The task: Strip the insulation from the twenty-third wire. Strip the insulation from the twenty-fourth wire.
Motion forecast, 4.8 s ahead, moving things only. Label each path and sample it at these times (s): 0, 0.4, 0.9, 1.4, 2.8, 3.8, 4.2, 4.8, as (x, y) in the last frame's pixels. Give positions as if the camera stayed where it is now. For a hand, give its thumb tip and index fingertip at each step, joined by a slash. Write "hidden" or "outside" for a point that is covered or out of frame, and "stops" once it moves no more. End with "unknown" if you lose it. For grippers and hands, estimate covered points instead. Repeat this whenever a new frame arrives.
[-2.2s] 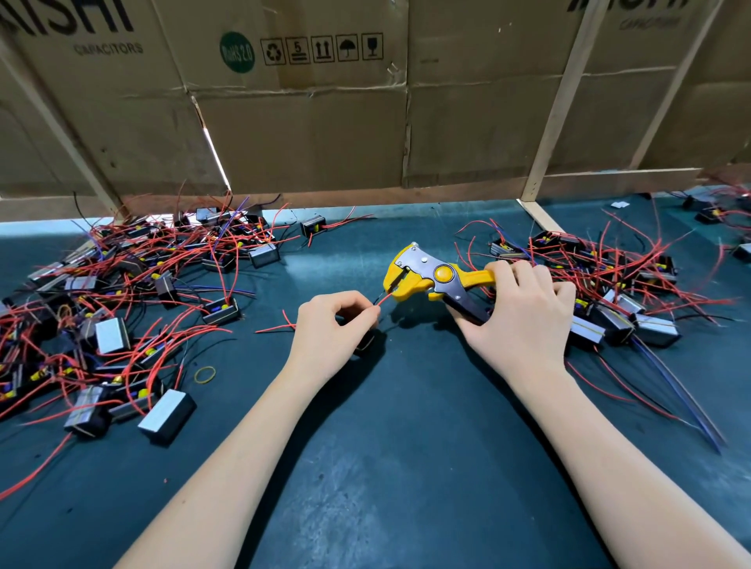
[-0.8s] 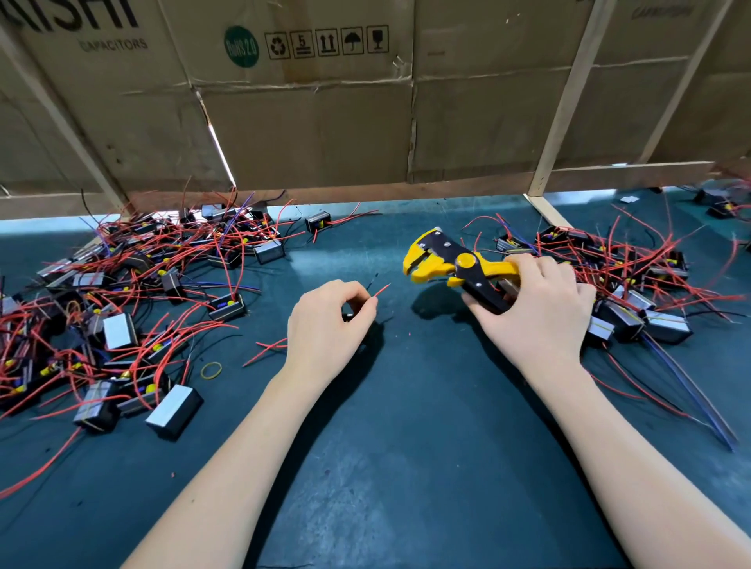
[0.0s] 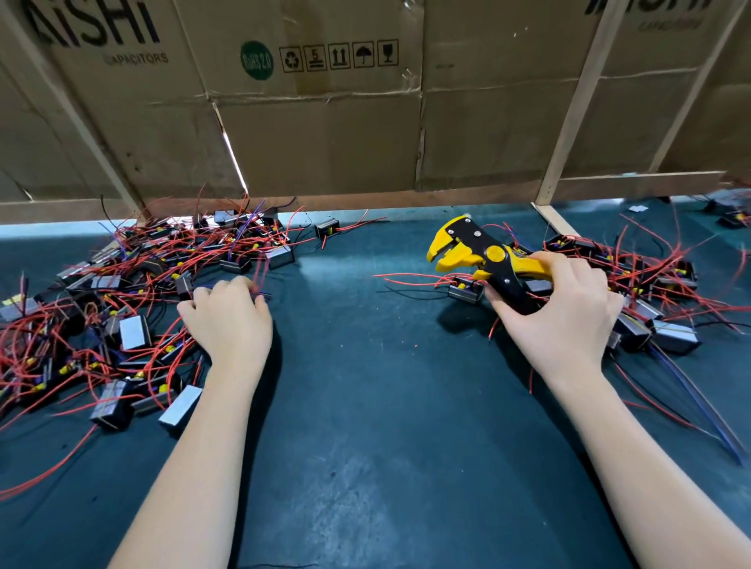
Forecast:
yellow and black wire stripper: (494, 257) (493, 259) (477, 273) (457, 284) (458, 277) (444, 287) (452, 285) (453, 285)
black capacitor with red wires: hidden (364, 332) (361, 333) (384, 345) (373, 350) (379, 355) stops
left hand: (256, 293)/(247, 289) (375, 302)/(385, 320) (385, 313)/(384, 320) (392, 313)/(402, 318) (390, 311)/(394, 317) (393, 318)/(401, 330) stops
right hand: (490, 286)/(530, 262) (490, 287)/(530, 263) (486, 304)/(521, 274) (466, 312)/(498, 286) (473, 304)/(501, 271) (472, 313)/(494, 284) (475, 309)/(501, 283) (471, 310)/(502, 309)

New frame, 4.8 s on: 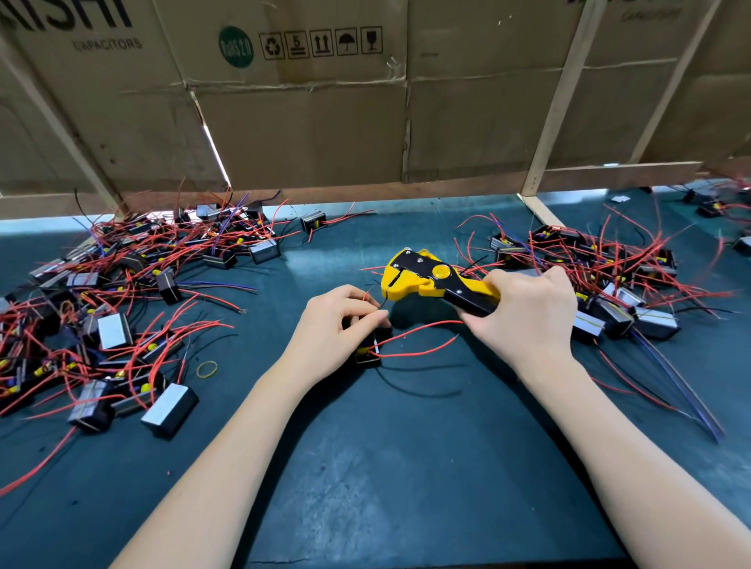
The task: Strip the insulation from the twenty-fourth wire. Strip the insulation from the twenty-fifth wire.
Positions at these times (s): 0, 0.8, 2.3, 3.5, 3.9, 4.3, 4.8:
yellow and black wire stripper: (441, 277) (447, 271) (502, 229) (389, 346) (444, 281) (501, 250) (476, 252)
black capacitor with red wires: (368, 350) (372, 348) (445, 338) (383, 394) (441, 337) hidden hidden
black capacitor with red and blue wires: (168, 286) (168, 286) (168, 286) hidden hidden hidden (359, 311)
left hand: (384, 312)/(388, 324) (385, 311)/(389, 318) (392, 313)/(401, 273) (212, 300)/(180, 287) (224, 296)/(225, 297) (269, 296)/(261, 293) (362, 284)/(371, 286)
right hand: (459, 301)/(489, 300) (457, 295)/(491, 271) (486, 255)/(522, 251) (404, 379)/(397, 405) (444, 311)/(440, 335) (486, 278)/(522, 286) (469, 282)/(510, 268)

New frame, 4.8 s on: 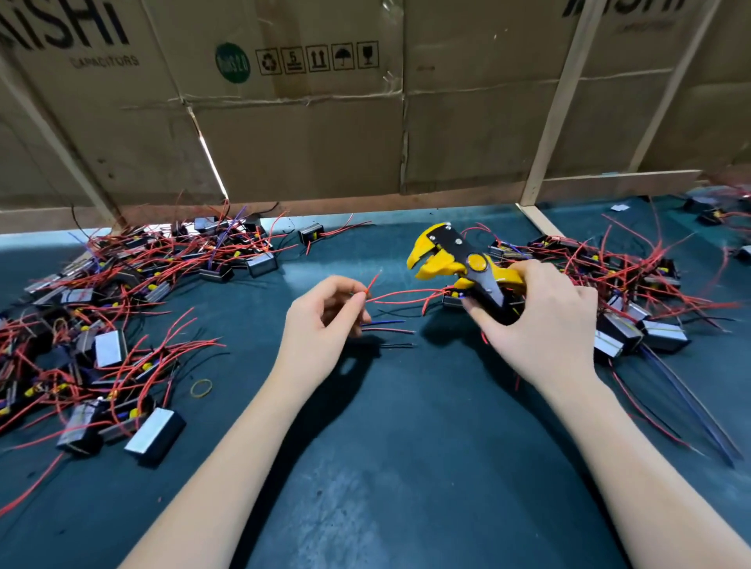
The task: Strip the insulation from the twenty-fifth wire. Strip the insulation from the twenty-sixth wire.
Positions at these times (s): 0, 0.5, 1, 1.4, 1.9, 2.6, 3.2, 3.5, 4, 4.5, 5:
yellow and black wire stripper: (475, 265) (446, 281) (445, 284) (450, 285) (462, 279) (460, 281) (454, 284) (453, 282) (495, 252) (490, 256) (488, 257)
black capacitor with red and blue wires: (356, 330) (349, 324) (346, 325) (351, 328) (365, 355) (349, 336) (352, 335) (352, 336) (355, 322) (402, 297) (402, 297)
left hand: (360, 299)/(368, 301) (376, 305)/(380, 314) (372, 307)/(378, 319) (381, 319)/(383, 323) (390, 367)/(387, 365) (371, 312)/(376, 317) (372, 312)/(376, 319) (373, 313)/(375, 320) (390, 337)/(380, 315) (214, 316)/(175, 300) (213, 263)/(214, 257)
right hand: (468, 296)/(509, 281) (449, 306)/(488, 284) (451, 307)/(486, 296) (458, 306)/(495, 294) (461, 307)/(497, 282) (463, 310)/(499, 286) (456, 311)/(489, 296) (459, 306)/(492, 297) (486, 278)/(528, 258) (484, 282)/(523, 261) (484, 284)/(523, 263)

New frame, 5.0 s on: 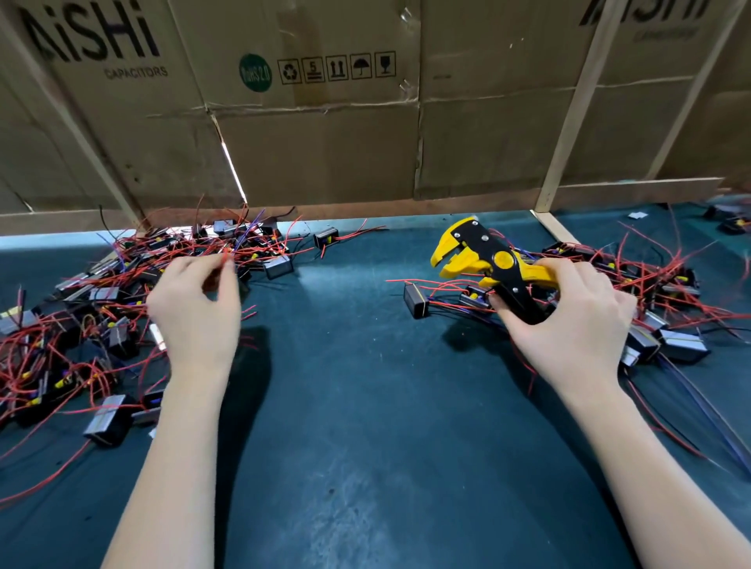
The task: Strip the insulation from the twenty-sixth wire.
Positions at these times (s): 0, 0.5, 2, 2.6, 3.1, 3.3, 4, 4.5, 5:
yellow and black wire stripper: (502, 263) (493, 269) (491, 275) (479, 283) (453, 296) (443, 304) (436, 295) (439, 295) (464, 287)
black capacitor with red wires: hidden (358, 332) (380, 321) (378, 331) stops
left hand: (233, 264)/(234, 259) (383, 334)/(395, 311) (264, 294)/(238, 244) (380, 323)/(382, 310) (383, 328)/(388, 323) (384, 329)/(386, 324) (387, 340)/(387, 329) (388, 339)/(389, 329) (386, 328)/(388, 320)
right hand: (498, 290)/(537, 270) (491, 300)/(530, 274) (491, 305)/(528, 280) (483, 313)/(518, 288) (472, 329)/(504, 301) (467, 331)/(495, 305) (470, 309)/(485, 283) (471, 307)/(492, 296) (483, 312)/(510, 286)

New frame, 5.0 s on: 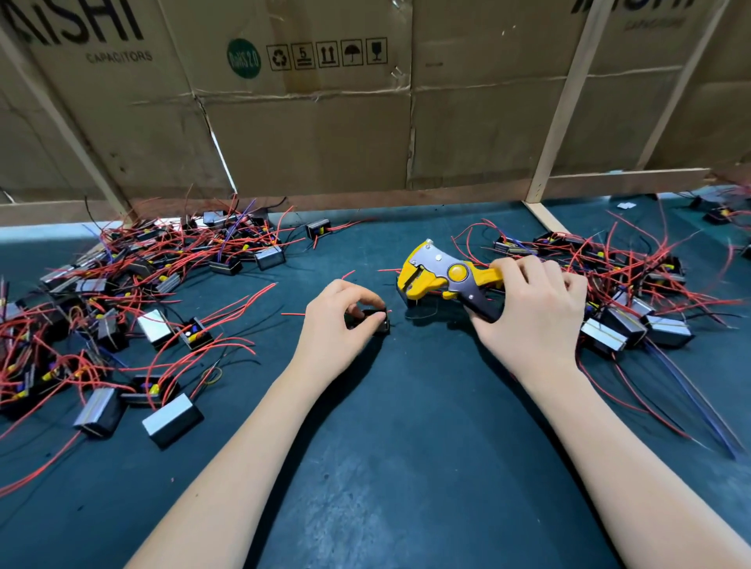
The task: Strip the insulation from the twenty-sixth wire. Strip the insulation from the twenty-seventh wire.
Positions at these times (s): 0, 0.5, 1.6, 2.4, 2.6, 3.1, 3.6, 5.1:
yellow and black wire stripper: (456, 276) (478, 255) (438, 292) (445, 288) (443, 288) (446, 289) (499, 253) (504, 243)
black capacitor with red wires: (373, 320) (371, 324) (363, 316) (362, 315) (369, 315) (369, 316) (424, 313) hidden
left hand: (379, 317)/(381, 309) (366, 318)/(377, 311) (381, 314)/(378, 314) (395, 310)/(384, 305) (395, 316)/(385, 308) (396, 319)/(384, 309) (414, 323)/(401, 275) (364, 314)/(354, 276)
right hand: (475, 300)/(501, 274) (462, 284)/(496, 282) (465, 324)/(489, 300) (456, 321)/(491, 302) (457, 321)/(489, 303) (461, 319)/(487, 308) (491, 281)/(531, 264) (480, 273)/(516, 256)

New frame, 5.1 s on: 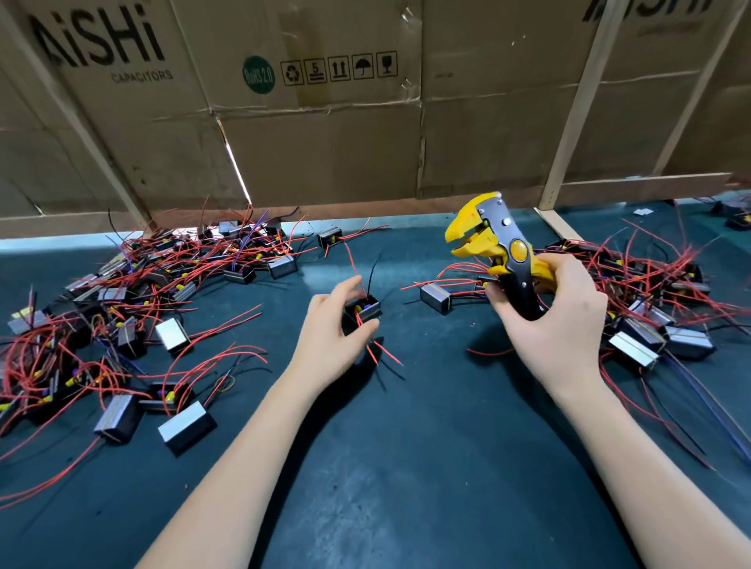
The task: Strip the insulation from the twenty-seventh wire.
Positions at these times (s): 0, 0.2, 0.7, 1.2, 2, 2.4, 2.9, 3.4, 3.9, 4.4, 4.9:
yellow and black wire stripper: (514, 252) (499, 262) (486, 282) (476, 282) (467, 292) (464, 292) (455, 294) (458, 292) (454, 295) (448, 298) (447, 302)
black capacitor with red and black wires: (367, 312) (374, 329) (380, 352) (368, 363) (361, 348) hidden hidden hidden hidden hidden hidden
left hand: (374, 323)/(364, 285) (377, 318)/(374, 300) (396, 316)/(406, 330) (391, 311)/(398, 331) (392, 305)/(400, 312) (388, 302)/(397, 313) (383, 304)/(385, 319) (383, 305)/(387, 317) (390, 312)/(386, 328) (385, 312)/(383, 329) (380, 320)/(383, 331)
right hand: (490, 283)/(527, 265) (484, 292)/(521, 273) (482, 312)/(522, 294) (467, 315)/(500, 297) (465, 322)/(497, 300) (468, 326)/(499, 301) (456, 324)/(488, 304) (457, 325)/(489, 301) (460, 325)/(490, 307) (459, 325)/(489, 306) (460, 334)/(486, 319)

